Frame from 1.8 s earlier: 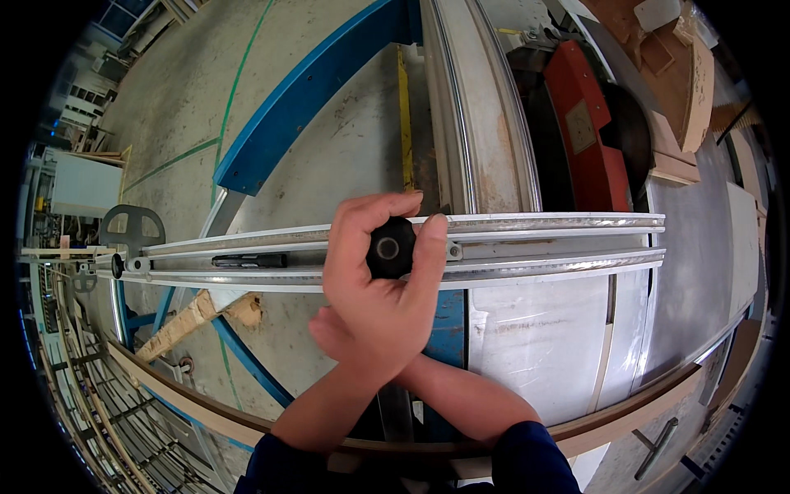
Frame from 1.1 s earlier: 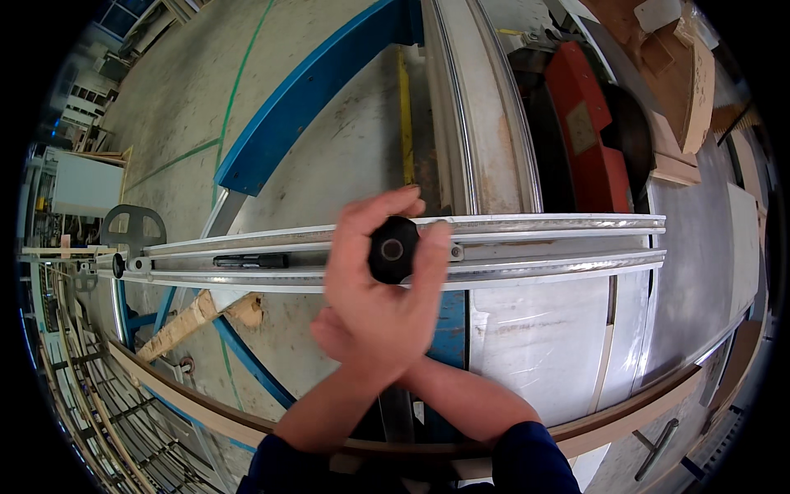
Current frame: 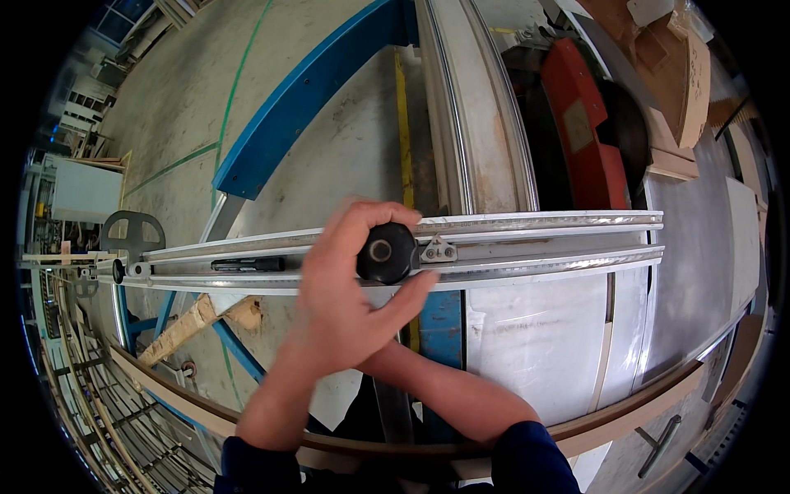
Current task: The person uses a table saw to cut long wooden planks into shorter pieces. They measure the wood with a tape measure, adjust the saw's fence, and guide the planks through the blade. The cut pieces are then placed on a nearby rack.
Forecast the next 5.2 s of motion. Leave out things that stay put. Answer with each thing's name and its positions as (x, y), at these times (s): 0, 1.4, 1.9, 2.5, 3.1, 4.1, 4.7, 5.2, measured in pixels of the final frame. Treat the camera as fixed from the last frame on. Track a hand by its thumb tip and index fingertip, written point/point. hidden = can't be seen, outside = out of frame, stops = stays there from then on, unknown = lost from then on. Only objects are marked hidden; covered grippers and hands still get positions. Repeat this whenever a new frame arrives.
aluminium crosscut fence: (294, 262) (294, 262) (297, 244) (303, 258) (303, 259) (301, 258) (286, 250) (286, 250)
left hand: (419, 265)/(407, 222) (435, 262)/(395, 209) (438, 249)/(392, 216) (423, 247)/(396, 226) (421, 251)/(397, 223) (419, 249)/(396, 225) (448, 239)/(386, 203) (392, 193)/(415, 201)
right hand: (318, 326)/(307, 312) (342, 345)/(344, 331) (482, 271)/(486, 259) (458, 255)/(463, 247) stops

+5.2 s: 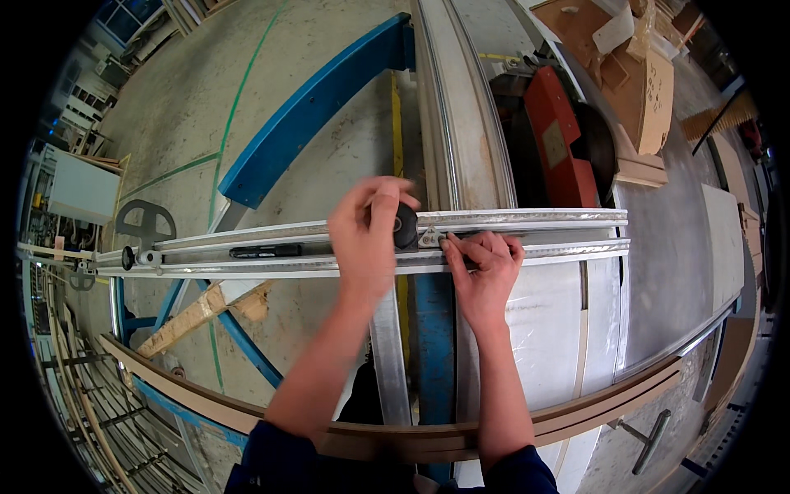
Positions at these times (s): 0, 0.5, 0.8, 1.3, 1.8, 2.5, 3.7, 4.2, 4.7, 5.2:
black locking knob: (402, 225) (399, 228) (399, 225) (419, 224) (392, 237) stops
bundle of long wooden strips: (389, 441) (389, 441) (389, 441) (389, 441) (345, 425) (301, 403) (320, 405) (349, 412) (367, 416) (329, 431)
left hand: (401, 186)/(417, 194) (403, 177)/(424, 221) (422, 200)/(408, 193) (460, 221)/(462, 206) (359, 382)/(351, 346) (246, 398)/(221, 366) (231, 391)/(236, 366) (259, 393)/(262, 378) (271, 395)/(272, 384) (218, 424)/(227, 391)
right hand: (448, 244)/(453, 240) (447, 243)/(451, 239) (448, 245)/(452, 241) (466, 249)/(472, 237) (380, 431)/(388, 398) (393, 411)/(407, 383) (328, 404)/(331, 388) (347, 405)/(341, 391) (369, 423)/(356, 400) (369, 412)/(357, 389)

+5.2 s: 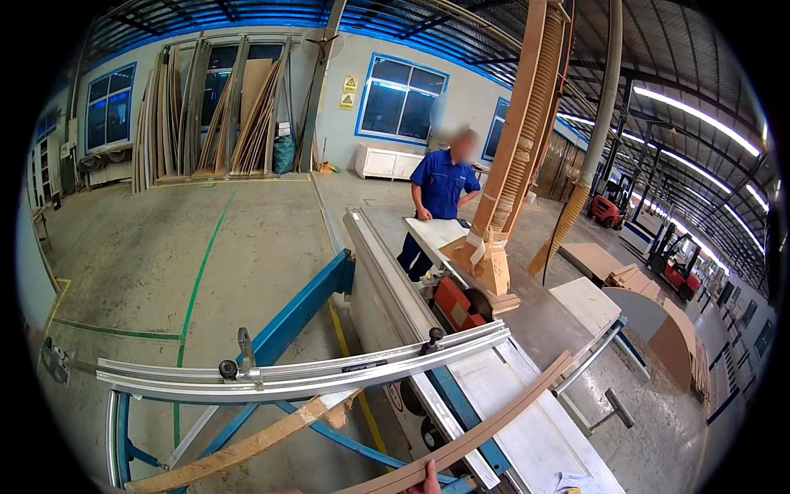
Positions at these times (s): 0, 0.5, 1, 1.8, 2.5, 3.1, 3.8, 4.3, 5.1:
bundle of long wooden strips: (420, 471) (392, 474) (403, 470) outside outside outside outside outside hidden
left hand: outside outside/(301, 478) outside/(298, 479) outside outside outside outside outside unknown
right hand: (430, 462)/(410, 463) (426, 457)/(411, 458) (425, 453)/(410, 451) outside outside outside outside outside unknown

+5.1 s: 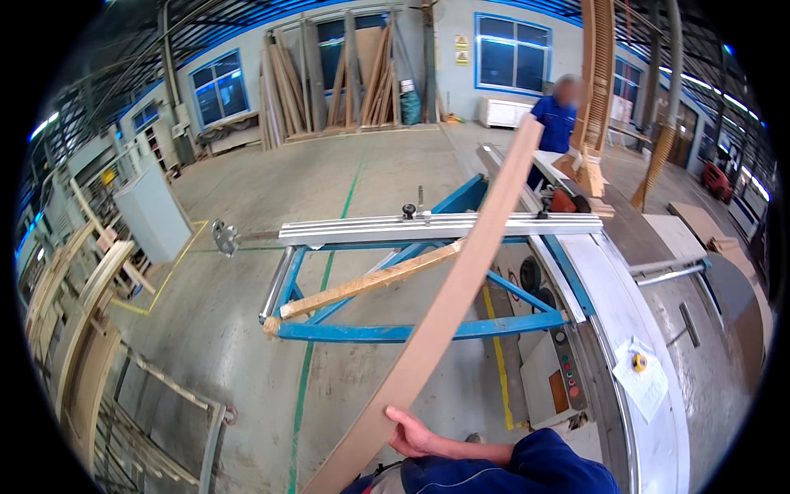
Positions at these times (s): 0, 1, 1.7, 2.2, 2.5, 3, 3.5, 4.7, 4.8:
bundle of long wooden strips: (385, 408) (290, 395) (213, 481) (199, 480) (193, 476) (178, 474) (162, 453) hidden hidden
left hand: (277, 471)/(295, 454) (183, 446)/(201, 442) outside outside outside outside (131, 484)/(136, 481) unknown
right hand: (391, 403)/(375, 400) (292, 333)/(292, 336) (210, 368)/(219, 371) (202, 369)/(209, 375) (193, 386)/(198, 391) (164, 428)/(168, 430) (169, 439)/(180, 438) (158, 452)/(162, 450) (166, 455)/(171, 454)

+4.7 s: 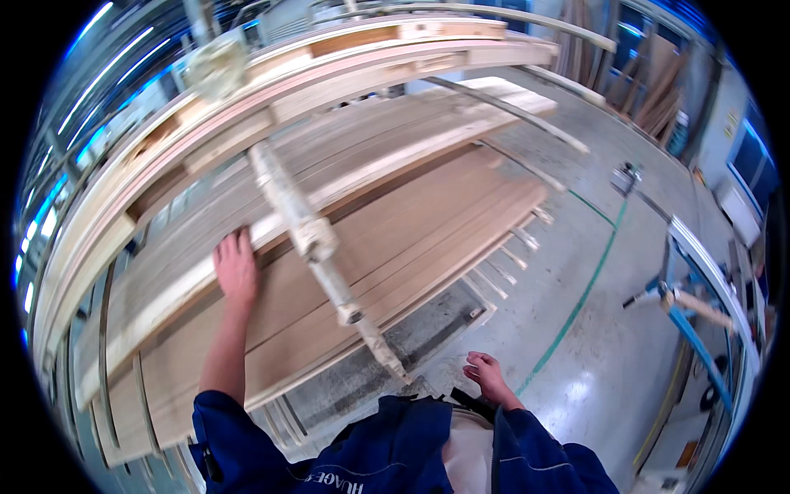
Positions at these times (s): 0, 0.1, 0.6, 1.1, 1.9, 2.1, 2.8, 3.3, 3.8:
bundle of long wooden strips: (278, 225) (283, 221) (327, 270) (565, 358) (684, 324) (696, 325) (722, 357) (714, 365) (717, 370)
left hand: (247, 250)/(243, 225) (246, 250)/(243, 226) (285, 341)/(276, 316) (513, 461)/(505, 445) (662, 361)/(650, 361) (683, 349)/(671, 349) (721, 351)/(711, 354) (719, 358)/(711, 362) (730, 368)/(722, 372)
right hand: (472, 358)/(470, 355) (486, 367)/(485, 365) (494, 304)/(485, 288) (616, 363)/(603, 355) (718, 311)/(710, 312) (728, 312)/(721, 313) (741, 352)/(737, 352) (700, 415)/(691, 421) (716, 353)/(709, 354)

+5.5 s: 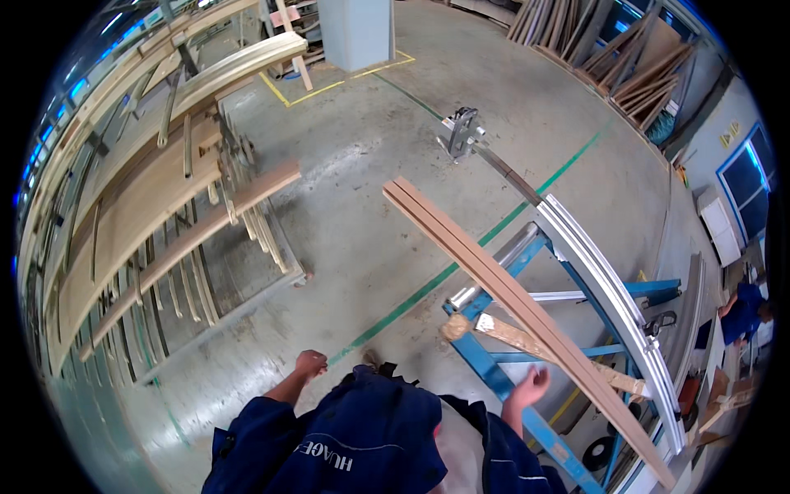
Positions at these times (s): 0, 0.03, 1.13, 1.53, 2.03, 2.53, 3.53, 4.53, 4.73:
bundle of long wooden strips: (549, 333) (549, 333) (517, 318) (544, 305) (528, 346) (540, 306) (538, 270) (535, 258) (537, 258)
grey metal flip stop: (458, 136) (458, 136) (458, 136) (458, 136) (463, 120) (450, 122) (463, 120) stops
left hand: (326, 362)/(327, 369) (323, 353)/(324, 360) (413, 194)/(408, 191) (442, 175)/(437, 172) (457, 129)/(451, 132) (444, 129)/(441, 130) (429, 161)/(428, 145) (412, 131)/(406, 133) (419, 131)/(411, 133)
right hand: (541, 372)/(551, 373) (526, 361)/(538, 360) (539, 331)/(542, 347) (552, 311)/(543, 317) (567, 331)/(559, 330) (547, 281)/(537, 287) (584, 311)/(578, 308) (571, 293)/(564, 291) (564, 301)/(553, 307)

